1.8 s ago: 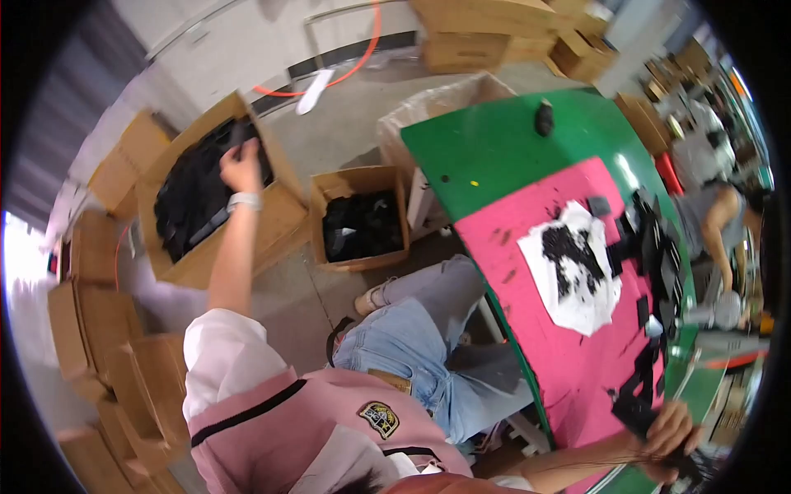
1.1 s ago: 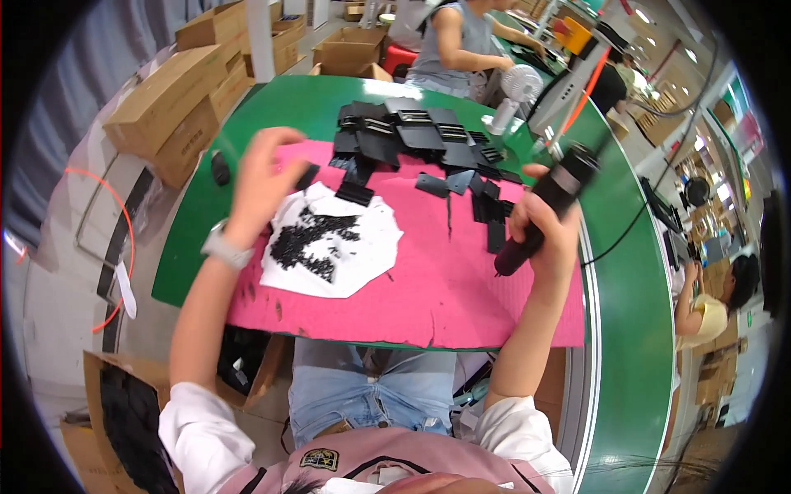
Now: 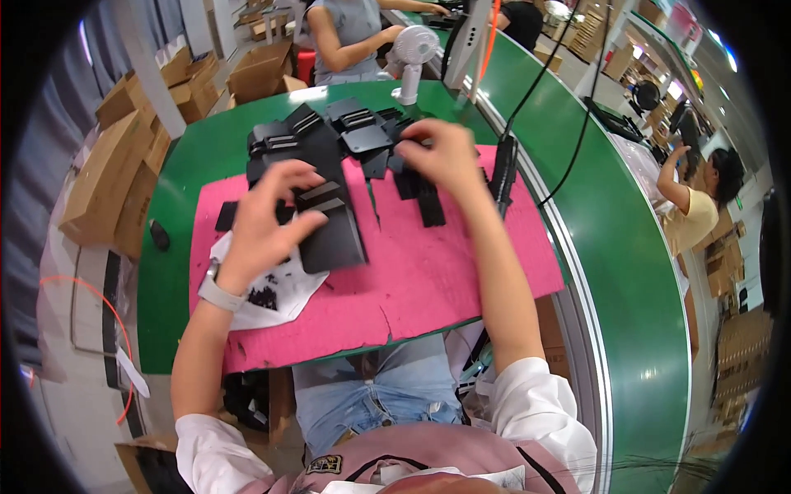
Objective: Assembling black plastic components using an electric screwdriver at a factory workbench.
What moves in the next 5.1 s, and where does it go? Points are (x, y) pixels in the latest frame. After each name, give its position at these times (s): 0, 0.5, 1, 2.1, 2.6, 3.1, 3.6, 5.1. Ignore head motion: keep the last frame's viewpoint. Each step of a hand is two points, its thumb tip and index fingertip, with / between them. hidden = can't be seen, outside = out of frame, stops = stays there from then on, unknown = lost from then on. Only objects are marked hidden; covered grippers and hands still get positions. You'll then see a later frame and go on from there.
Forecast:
black electric screwdriver: (503, 175) (503, 175) (503, 175) (489, 168) (466, 140) (456, 176) (454, 187) (420, 168)
large black plastic base plate: (324, 212) (358, 267) stops
small black plastic cover plate: (400, 158) (364, 253) (360, 258) (362, 264) stops
left hand: (316, 217)/(310, 172) (242, 245)/(237, 237) (244, 282)/(237, 273) (237, 254)/(230, 254) (275, 213)/(261, 236) (347, 250)/(356, 256) (353, 262)/(351, 260) (351, 261)/(337, 246)
right hand: (404, 149)/(408, 140) (375, 265)/(371, 244) (374, 275)/(370, 257) (480, 151)/(481, 146) (486, 113)/(434, 85) (530, 143)/(461, 97) (530, 161)/(449, 105) (386, 177)/(360, 149)

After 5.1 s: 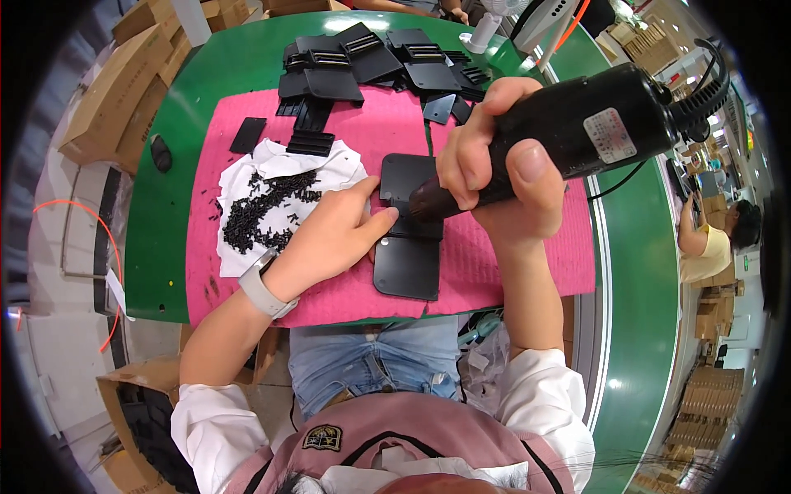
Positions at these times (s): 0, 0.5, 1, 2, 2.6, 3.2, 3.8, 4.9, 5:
black electric screwdriver: (544, 142) (505, 123) (504, 118) (539, 178) (558, 177) (569, 149) (568, 160) (590, 167) (576, 167)
large black plastic base plate: (409, 227) (409, 227) (409, 227) (409, 227) (409, 227) (409, 227) (409, 227) (115, 345) (122, 409)
small black plastic cover plate: (415, 222) (415, 222) (415, 222) (415, 222) (415, 222) (415, 222) (415, 222) (114, 346) (121, 409)
left hand: (396, 215)/(377, 192) (399, 220)/(386, 207) (397, 221)/(387, 210) (371, 166)/(419, 192) (390, 196)/(394, 213) (423, 255)/(415, 197) (415, 248)/(420, 219) (119, 352)/(106, 350) (118, 412)/(116, 414)
right hand: (528, 146)/(480, 91) (425, 138)/(429, 110) (420, 150)/(419, 119) (609, 211)/(539, 124) (632, 185)/(588, 115) (566, 143)/(521, 108) (522, 174)/(507, 145) (682, 174)/(653, 147) (676, 171)/(635, 141)

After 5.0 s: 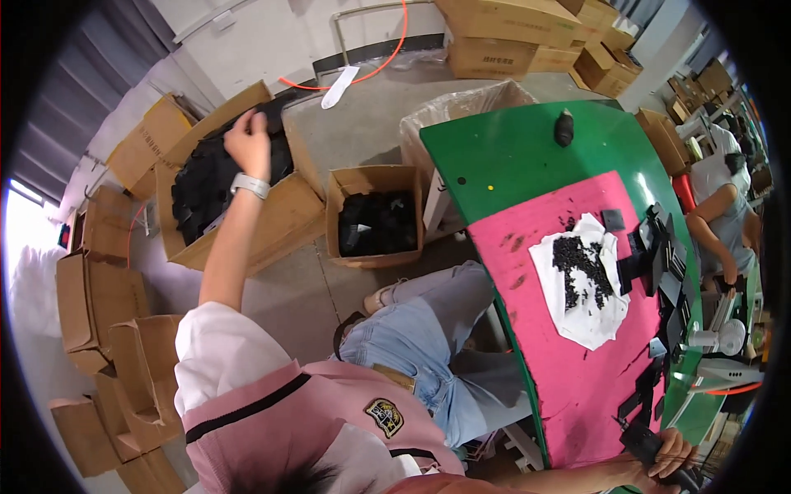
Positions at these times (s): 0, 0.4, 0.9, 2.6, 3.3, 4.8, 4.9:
black electric screwdriver: (655, 452) (655, 455) (672, 446) (651, 447) (638, 450) (676, 448) (675, 451)
large black plastic base plate: (672, 267) (672, 267) (672, 267) (590, 388) stops
left hand: (262, 116)/(255, 112) (237, 140)/(233, 134) (670, 250)/(669, 214) (588, 377)/(604, 365) (584, 265)/(587, 255) (612, 372)/(612, 372) (610, 370)/(610, 370)

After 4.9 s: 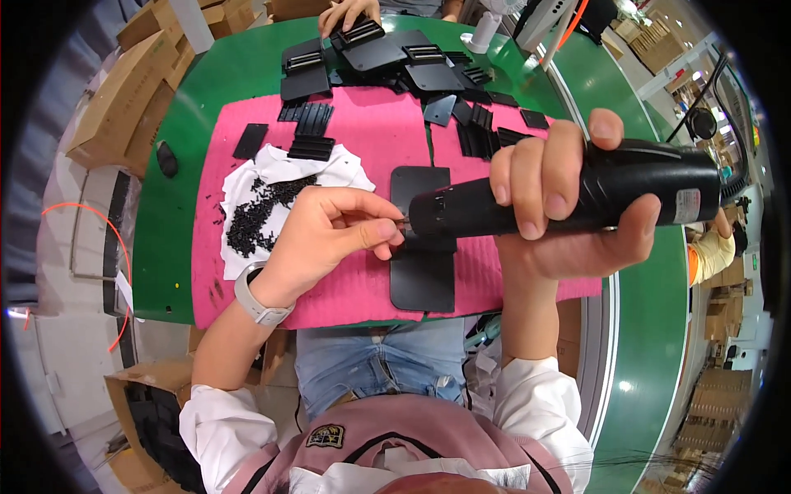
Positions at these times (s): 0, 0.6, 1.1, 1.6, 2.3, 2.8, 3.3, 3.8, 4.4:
black electric screwdriver: (569, 194) (563, 162) (516, 138) (530, 189) (542, 196) (545, 199) (558, 207) (565, 208) (565, 200)
left hand: (390, 226)/(397, 220) (401, 229)/(386, 205) (406, 231)/(398, 217) (408, 233)/(399, 217) (368, 237)/(363, 227) (308, 212)/(307, 205) (325, 202)/(319, 194) (385, 228)/(388, 212) (394, 238)/(396, 218)
right hand: (667, 216)/(606, 119) (580, 177)/(502, 107) (463, 151)/(439, 113) (470, 213)/(446, 141) (617, 241)/(540, 139) (607, 238)/(533, 138) (642, 262)/(578, 155) (663, 249)/(610, 161) (659, 205)/(603, 130)

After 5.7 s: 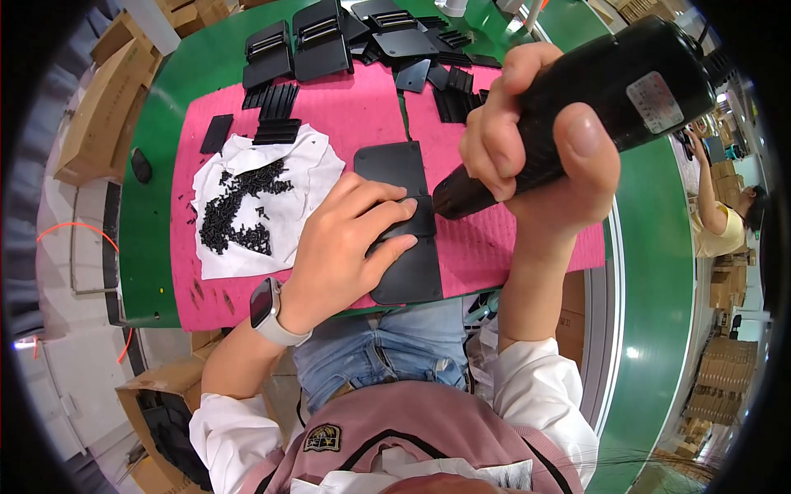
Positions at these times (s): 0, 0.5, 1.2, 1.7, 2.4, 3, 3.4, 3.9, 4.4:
black electric screwdriver: (569, 117) (552, 104) (551, 107) (546, 183) (592, 222) (548, 97) (566, 128) stops
small black plastic cover plate: (409, 217) (409, 217) (409, 217) (391, 213) hidden hidden hidden hidden hidden
large black plastic base plate: (320, 40) (320, 40) (320, 40) (320, 40) (320, 40) (320, 40) (333, 29) (386, 180) (376, 205)
small black plastic cover plate: hidden hidden hidden hidden hidden (448, 104) (448, 105) (425, 140) (387, 184)
left hand: (404, 242)/(408, 211) (405, 241)/(408, 211) (400, 247)/(403, 215) (409, 229)/(401, 209) (153, 447)/(150, 445) (305, 54)/(271, 42) (351, 58)/(307, 33) (394, 233)/(358, 166) (376, 245)/(355, 191)
right hand: (583, 96)/(499, 65) (500, 128)/(467, 100) (490, 153)/(441, 95) (632, 142)/(540, 71) (667, 276)/(639, 187) (532, 111)/(562, 86) (465, 110)/(485, 91) (451, 149)/(439, 132) (406, 178)/(396, 153)

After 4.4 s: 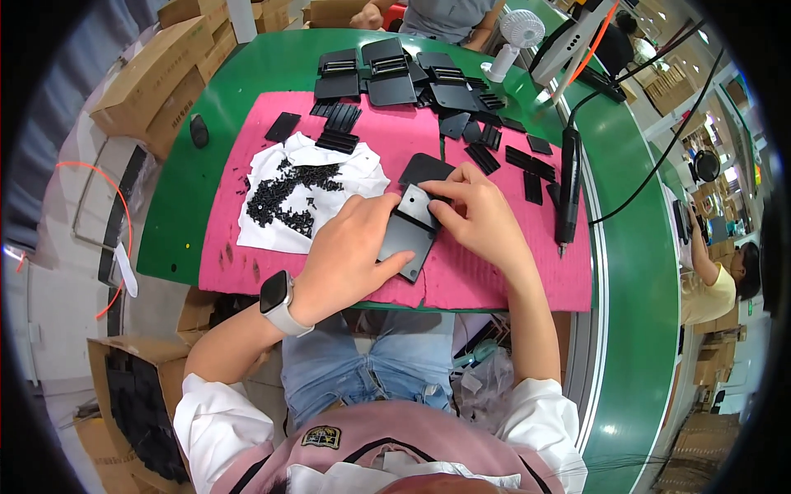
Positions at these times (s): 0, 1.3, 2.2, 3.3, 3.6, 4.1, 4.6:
black electric screwdriver: (569, 185) (564, 122) (542, 97) (497, 94) (486, 92) (481, 96) (532, 106)
left hand: (403, 251)/(397, 202) (386, 159)/(396, 164) (399, 172)/(404, 170) (397, 202)/(392, 199) (398, 202)/(394, 199) (399, 197)/(396, 195) (403, 179)/(404, 176)
right hand: (436, 204)/(432, 184) (578, 114)/(553, 76) (622, 69)/(560, 33) (463, 92)/(438, 82) (425, 117)/(427, 106) (424, 113)/(421, 106) (603, 79)/(540, 48)

